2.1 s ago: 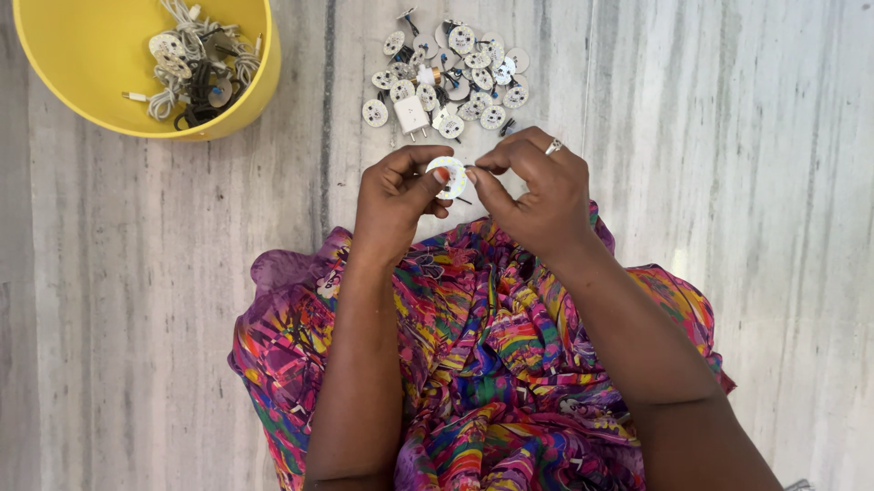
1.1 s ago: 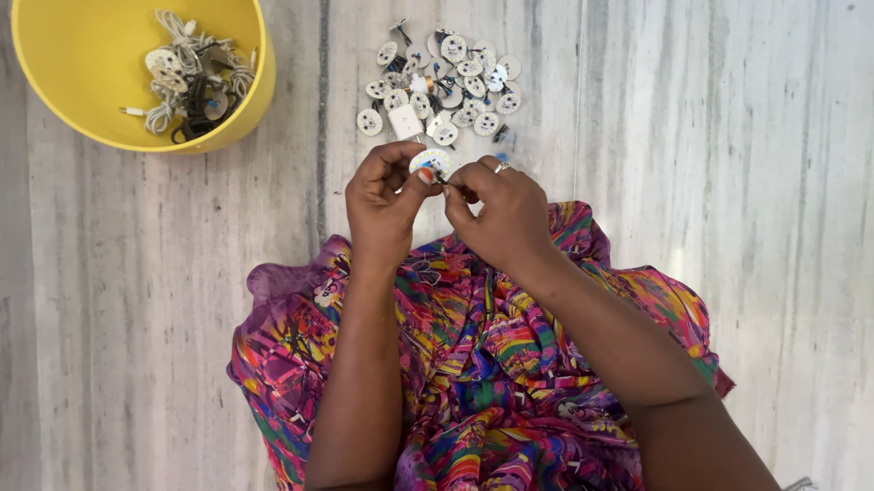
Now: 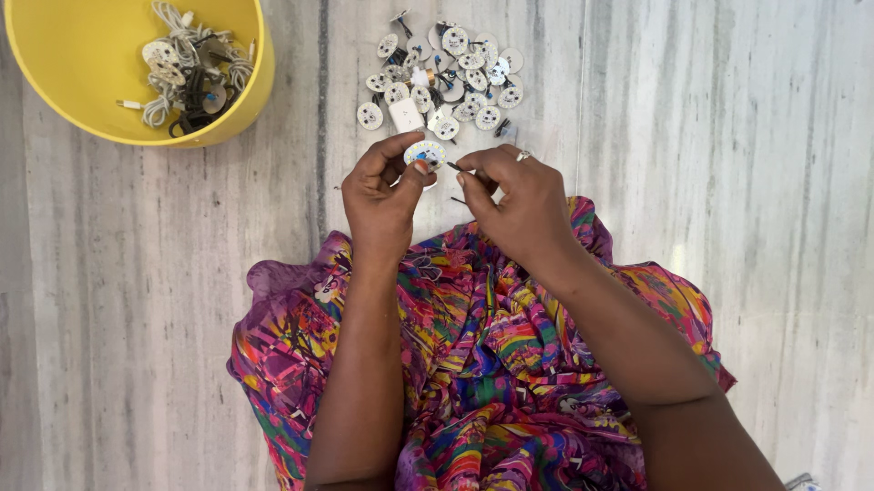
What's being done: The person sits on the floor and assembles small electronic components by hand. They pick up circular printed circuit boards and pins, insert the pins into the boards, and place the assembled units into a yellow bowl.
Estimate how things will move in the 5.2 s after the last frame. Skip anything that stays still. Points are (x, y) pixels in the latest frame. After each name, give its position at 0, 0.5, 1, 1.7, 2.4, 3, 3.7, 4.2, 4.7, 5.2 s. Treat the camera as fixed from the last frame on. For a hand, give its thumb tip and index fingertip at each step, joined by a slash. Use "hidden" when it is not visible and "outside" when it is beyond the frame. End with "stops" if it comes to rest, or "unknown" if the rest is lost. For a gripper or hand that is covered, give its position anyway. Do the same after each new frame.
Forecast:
round white circuit board with blue component: (425, 157) (434, 164) (446, 188) (451, 190) (453, 200) (454, 199) (416, 176) (426, 199) (441, 205) (439, 206)
short black wire pin: (455, 166) (459, 164) hidden hidden hidden hidden (399, 144) (415, 165) (434, 171) (425, 172)
left hand: (424, 161)/(419, 137) (437, 173)/(438, 143) (447, 187)/(456, 164) (452, 186)/(462, 167) (454, 197)/(457, 179) (459, 200)/(462, 180) (405, 166)/(415, 151) (415, 186)/(432, 174) (433, 191)/(446, 180) (428, 197)/(442, 179)
right hand: (465, 176)/(465, 165) (469, 170)/(472, 167) (466, 176)/(468, 174) (469, 173)/(472, 169) (469, 184)/(476, 186) (460, 184)/(468, 182) (453, 193)/(453, 169) (444, 209)/(453, 199) (453, 197)/(471, 178) (454, 189)/(464, 173)

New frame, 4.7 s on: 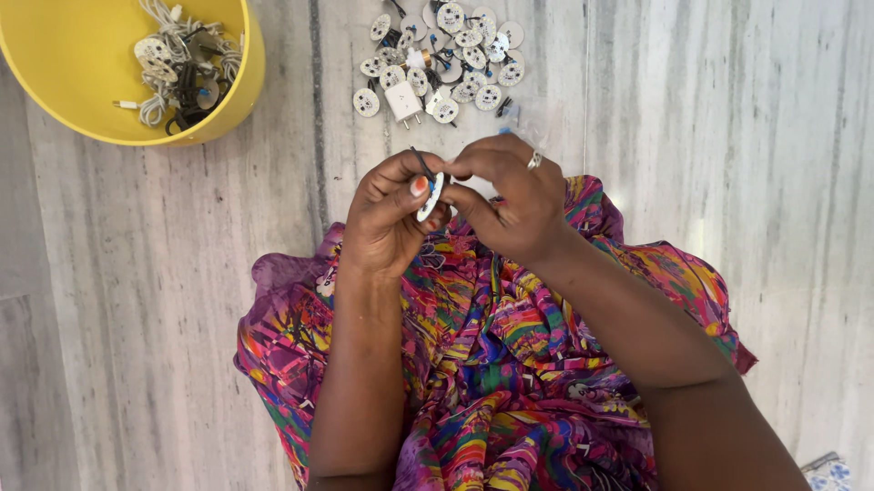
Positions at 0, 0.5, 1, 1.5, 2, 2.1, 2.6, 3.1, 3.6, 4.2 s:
round white circuit board with blue component: (430, 196) (428, 197) (421, 201) (432, 199) (447, 194) (446, 192) (414, 161) (421, 157) (433, 159) (440, 163)
short black wire pin: (421, 161) (412, 162) (405, 163) (413, 164) (426, 165) (426, 164) (391, 137) (417, 140) (434, 147) (447, 150)
short black wire pin: hidden hidden hidden hidden hidden hidden (454, 185) (491, 120) (448, 160) (451, 159)
left hand: (420, 182)/(435, 170) (416, 188)/(431, 169) (406, 191)/(427, 173) (421, 187)/(433, 170) (439, 186)/(444, 169) (437, 181)/(438, 167) (404, 150)/(404, 131) (410, 153)/(412, 129) (420, 153)/(423, 135) (443, 166)/(438, 137)
right hand: (440, 189)/(456, 168) (440, 180)/(452, 162) (433, 197)/(441, 185) (437, 180)/(453, 178) (452, 176)/(440, 167) (457, 175)/(444, 169) (454, 196)/(462, 183) (491, 133)/(495, 120) (460, 167)/(460, 157) (462, 160)/(465, 154)

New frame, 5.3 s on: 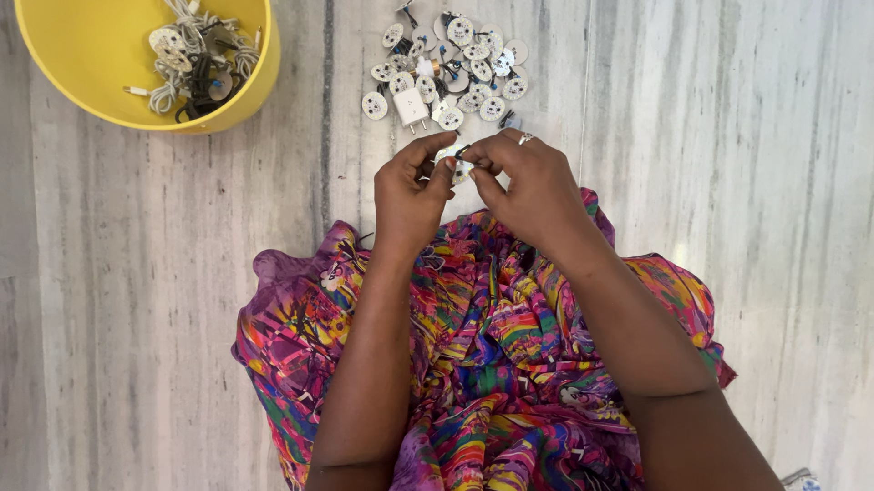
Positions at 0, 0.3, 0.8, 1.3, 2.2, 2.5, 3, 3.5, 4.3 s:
round white circuit board with blue component: (455, 162) (461, 171) (461, 178) (454, 165) (444, 148) stops
left hand: (451, 161)/(453, 137) (458, 166)/(463, 146) (462, 169)/(466, 154) (450, 156)/(452, 138) (440, 146)/(435, 123) (443, 147)/(436, 122) (438, 147)/(420, 120) (436, 149)/(430, 130) (443, 155)/(439, 135)
right hand: (475, 171)/(473, 155) (473, 158)/(468, 147) (466, 162)/(466, 157) (469, 161)/(474, 164) (466, 152)/(472, 148) (468, 148)/(473, 143) (473, 143)/(478, 139) (461, 157)/(470, 159) (462, 162)/(471, 162)

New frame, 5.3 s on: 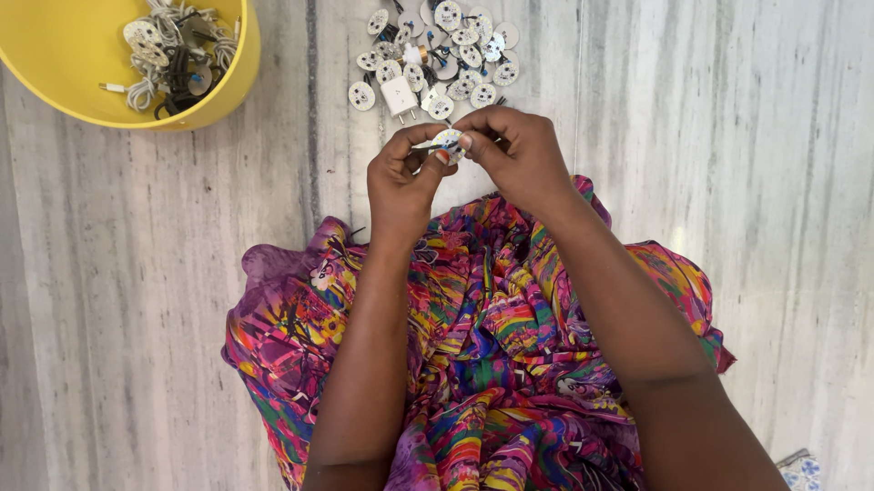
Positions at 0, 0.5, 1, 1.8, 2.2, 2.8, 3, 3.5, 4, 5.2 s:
round white circuit board with blue component: (449, 146) (455, 146) (454, 156) (448, 143) (442, 144) (446, 157) (447, 164) (446, 144) (381, 121) hidden
short black wire pin: (426, 145) (434, 151) (427, 163) (425, 144) (417, 139) (427, 146) (433, 150) (424, 137) (366, 109) hidden
small white plastic connector: hidden hidden hidden hidden hidden hidden hidden hidden (416, 159) (467, 142)
left hand: (443, 151)/(443, 129) (452, 154)/(452, 141) (458, 161)/(453, 162) (436, 152)/(440, 148) (434, 150)/(436, 151) (434, 160)/(434, 157) (438, 164)/(436, 161) (436, 152)/(440, 156) (370, 113)/(378, 111) (395, 161)/(387, 127)
right hand: (463, 137)/(459, 130) (471, 133)/(466, 129) (466, 145)/(462, 143) (464, 134)/(462, 126) (459, 138)/(458, 130) (458, 147)/(457, 141) (452, 153)/(451, 150) (475, 131)/(471, 118) (462, 122)/(453, 125) (455, 154)/(461, 133)

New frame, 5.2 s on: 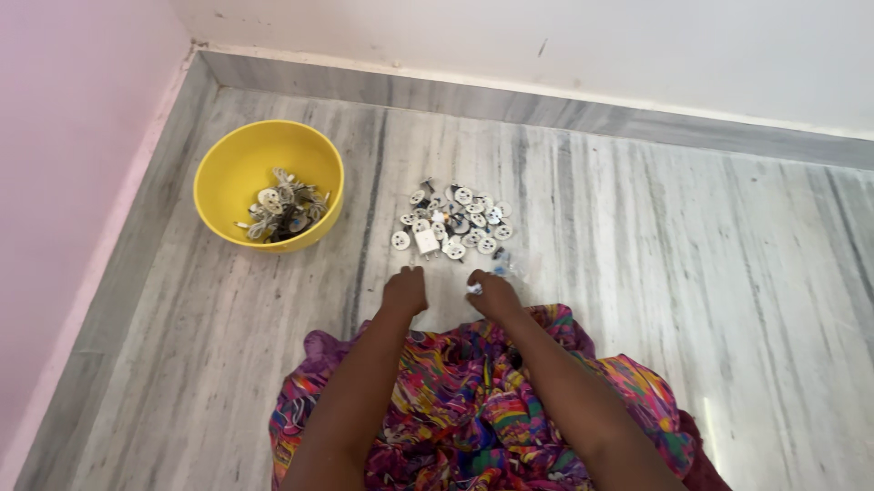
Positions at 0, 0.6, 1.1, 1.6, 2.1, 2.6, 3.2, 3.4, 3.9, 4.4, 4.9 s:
small white plastic connector: (474, 288) (450, 320) stops
round white circuit board with grey back: hidden hidden hidden hidden (469, 266) (452, 270) (449, 280) (444, 287) (440, 279) hidden hidden
small bunch of black wire pins: hidden (502, 251) (502, 255) hidden hidden hidden hidden hidden (497, 279) (475, 278) (474, 276)
left hand: (421, 302)/(417, 279) (411, 286)/(411, 279) (423, 281)/(426, 274) (427, 283)/(424, 266) (437, 285)/(433, 264) (448, 266)/(445, 256) (450, 277)/(448, 272) (441, 286)/(446, 278) (434, 276)/(437, 260) (471, 285)/(469, 278) (467, 274)/(470, 274)
right hand: (466, 297)/(470, 282) (506, 265)/(514, 247) (512, 261)/(512, 244) (463, 273)/(457, 253) (479, 259)/(474, 249) (462, 265)/(456, 259) (451, 274)/(451, 271) (479, 260)/(475, 251) (505, 278)/(504, 273) (477, 281)/(475, 272) (486, 281)/(484, 271)

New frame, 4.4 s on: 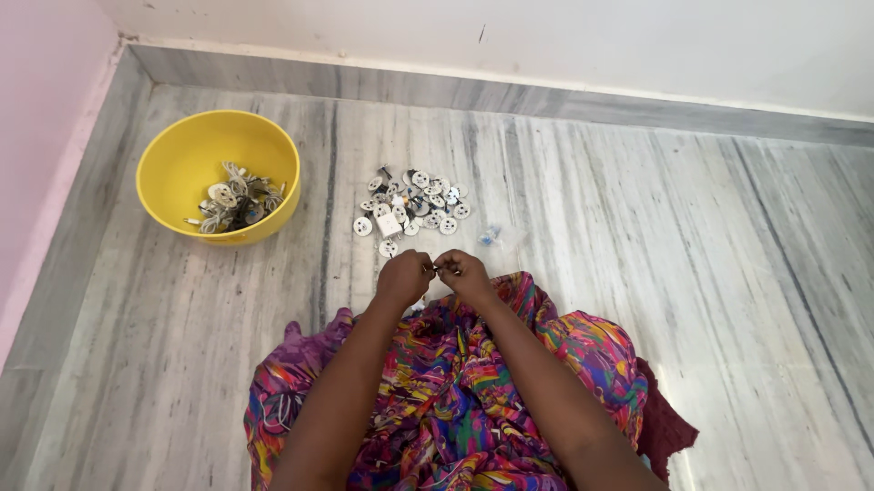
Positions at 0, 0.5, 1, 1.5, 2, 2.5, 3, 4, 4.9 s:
small bunch of black wire pins: (436, 267) (434, 264) (441, 255) (447, 267) (436, 262) (440, 256) (438, 257) (425, 228) (426, 247)
left hand: (432, 273)/(430, 268) (428, 262)/(431, 262) (436, 266)/(436, 264) (442, 263)/(441, 257) (422, 251)/(424, 250) (421, 251)/(426, 244) (431, 252)/(434, 252) (388, 234)/(394, 229) (425, 252)/(427, 251)
right hand: (438, 270)/(435, 262) (446, 267)/(443, 258) (446, 264)/(444, 262) (447, 257)/(445, 261) (437, 262)/(434, 257) (447, 255)/(449, 251) (447, 260)/(447, 256) (432, 230)/(430, 227) (435, 253)/(434, 261)

